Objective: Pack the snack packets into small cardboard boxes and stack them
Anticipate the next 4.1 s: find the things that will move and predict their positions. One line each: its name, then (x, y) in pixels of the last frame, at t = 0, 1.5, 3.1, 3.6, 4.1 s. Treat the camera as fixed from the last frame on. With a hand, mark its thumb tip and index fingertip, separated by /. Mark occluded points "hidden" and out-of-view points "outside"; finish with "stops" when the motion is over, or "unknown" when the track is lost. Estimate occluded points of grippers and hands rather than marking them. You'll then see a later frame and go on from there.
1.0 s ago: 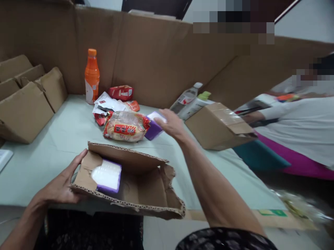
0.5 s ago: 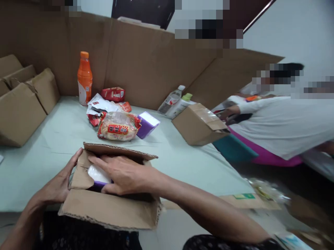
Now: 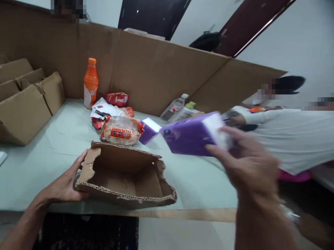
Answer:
small cardboard box with torn flaps: (125, 177) (66, 99) stops
cardboard box with clear tape: (203, 133) (203, 133) hidden hidden (123, 179)
purple and white pack: (196, 135) (157, 151) (154, 146) stops
left hand: (90, 192)/(85, 149) (71, 113)/(53, 104) (81, 127)/(74, 126) (83, 130)/(77, 122) unknown
right hand: (199, 144)/(207, 127) (155, 162)/(162, 157) unknown

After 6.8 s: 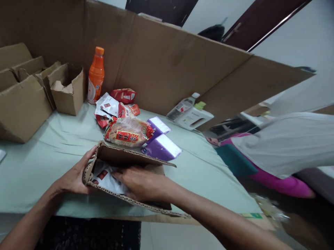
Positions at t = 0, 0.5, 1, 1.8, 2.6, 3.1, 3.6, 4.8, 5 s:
cardboard box with clear tape: (130, 179) (131, 174) (132, 173) (130, 170) (127, 182) (135, 184) (133, 181) (138, 190) (134, 184)
clear and red rice cracker bag: (128, 133) (128, 133) (128, 133) (153, 104) (128, 157) (144, 168) (160, 164) (147, 176) (144, 159)
flat white snack pouch: (108, 178) (209, 71) (126, 109) hidden (139, 117) stops
left hand: (98, 189)/(98, 145) (97, 192)/(95, 147) (97, 192)/(96, 147) (98, 188)/(96, 144) (97, 185)/(98, 148) (99, 188)/(96, 144) (98, 190)/(96, 146) (102, 185)/(98, 177) (103, 185)/(96, 176)
right hand: (126, 189)/(115, 182) (188, 96)/(186, 98) (131, 108)/(126, 111) (161, 113)/(156, 114) (163, 164)/(152, 168) (172, 168)/(166, 175) (194, 163)/(185, 178) (180, 179)/(177, 187) (176, 162)/(176, 174)

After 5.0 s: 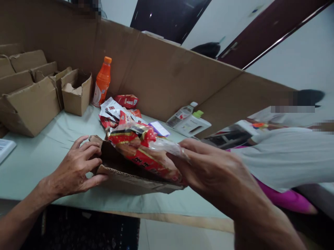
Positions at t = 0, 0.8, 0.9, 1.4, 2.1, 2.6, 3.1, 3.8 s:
cardboard box with clear tape: (136, 175) (132, 173) (134, 173) (149, 172) (181, 167) (165, 168) (162, 161) (172, 168)
clear and red rice cracker bag: (145, 151) (124, 165) (125, 165) (133, 165) (133, 165) (133, 165) hidden hidden
left hand: (107, 174)/(101, 167) (103, 171)/(105, 166) (102, 170)/(106, 162) (105, 176)/(105, 151) (104, 177)/(121, 165) (115, 164)/(119, 151) (115, 161)/(127, 153) (108, 163)/(121, 154)
right hand: (173, 152)/(172, 164) (139, 168)/(135, 167) (142, 167)/(134, 169) (148, 170)/(136, 164) (203, 180)/(192, 173) (164, 177)/(154, 173) (156, 182)/(147, 160) (150, 197)/(139, 173)

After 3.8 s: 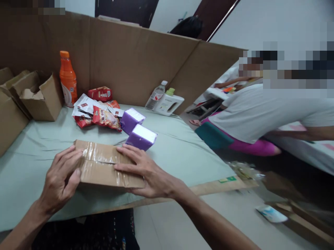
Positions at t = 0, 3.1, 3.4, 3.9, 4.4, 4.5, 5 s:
small cardboard box with torn flaps: (41, 98) hidden (84, 162) (85, 160) (69, 165) (60, 171) (70, 164)
cardboard box with clear tape: (107, 165) (180, 122) stops
purple and white pack: (141, 138) (141, 138) (141, 138) (138, 140) (105, 148) (82, 152) (61, 165)
right hand: (127, 190)/(114, 169) (150, 167)/(148, 161) (161, 172)/(160, 163) (139, 142)/(144, 131) unknown

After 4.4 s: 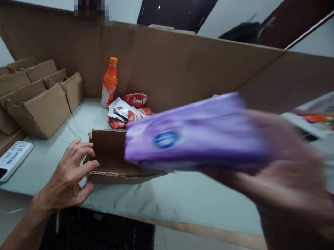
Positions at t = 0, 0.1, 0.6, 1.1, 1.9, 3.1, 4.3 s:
small cardboard box with torn flaps: (115, 158) (97, 162) (106, 148) (138, 148) (119, 158) (118, 150) (128, 150)
purple and white pack: (171, 130) (171, 130) (171, 130) (168, 132) (133, 143) (129, 147) (131, 151)
purple and white pack: (151, 151) (137, 150) (106, 156) (110, 151) stops
left hand: (89, 173)/(99, 169) (87, 173)/(95, 174) (86, 172)/(95, 174) (104, 181)/(111, 173) (103, 176)/(104, 171) (94, 170)/(104, 164) (95, 161)/(93, 144)

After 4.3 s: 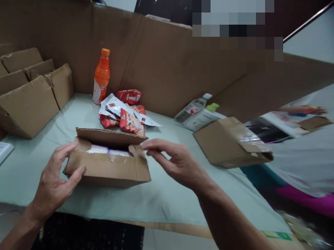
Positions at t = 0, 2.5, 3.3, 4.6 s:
small cardboard box with torn flaps: (109, 161) (244, 178) stops
open brown cardboard box: (29, 108) (29, 108) (30, 117) (110, 165)
red snack packet: (131, 123) (131, 123) (131, 123) (139, 114)
left hand: (80, 165)/(77, 146) (94, 175)/(101, 163) (21, 112)/(27, 117) (81, 172)/(75, 134)
right hand: (149, 148)/(139, 147) (200, 176)/(197, 168) (133, 169)/(132, 160) (145, 134)/(142, 128)

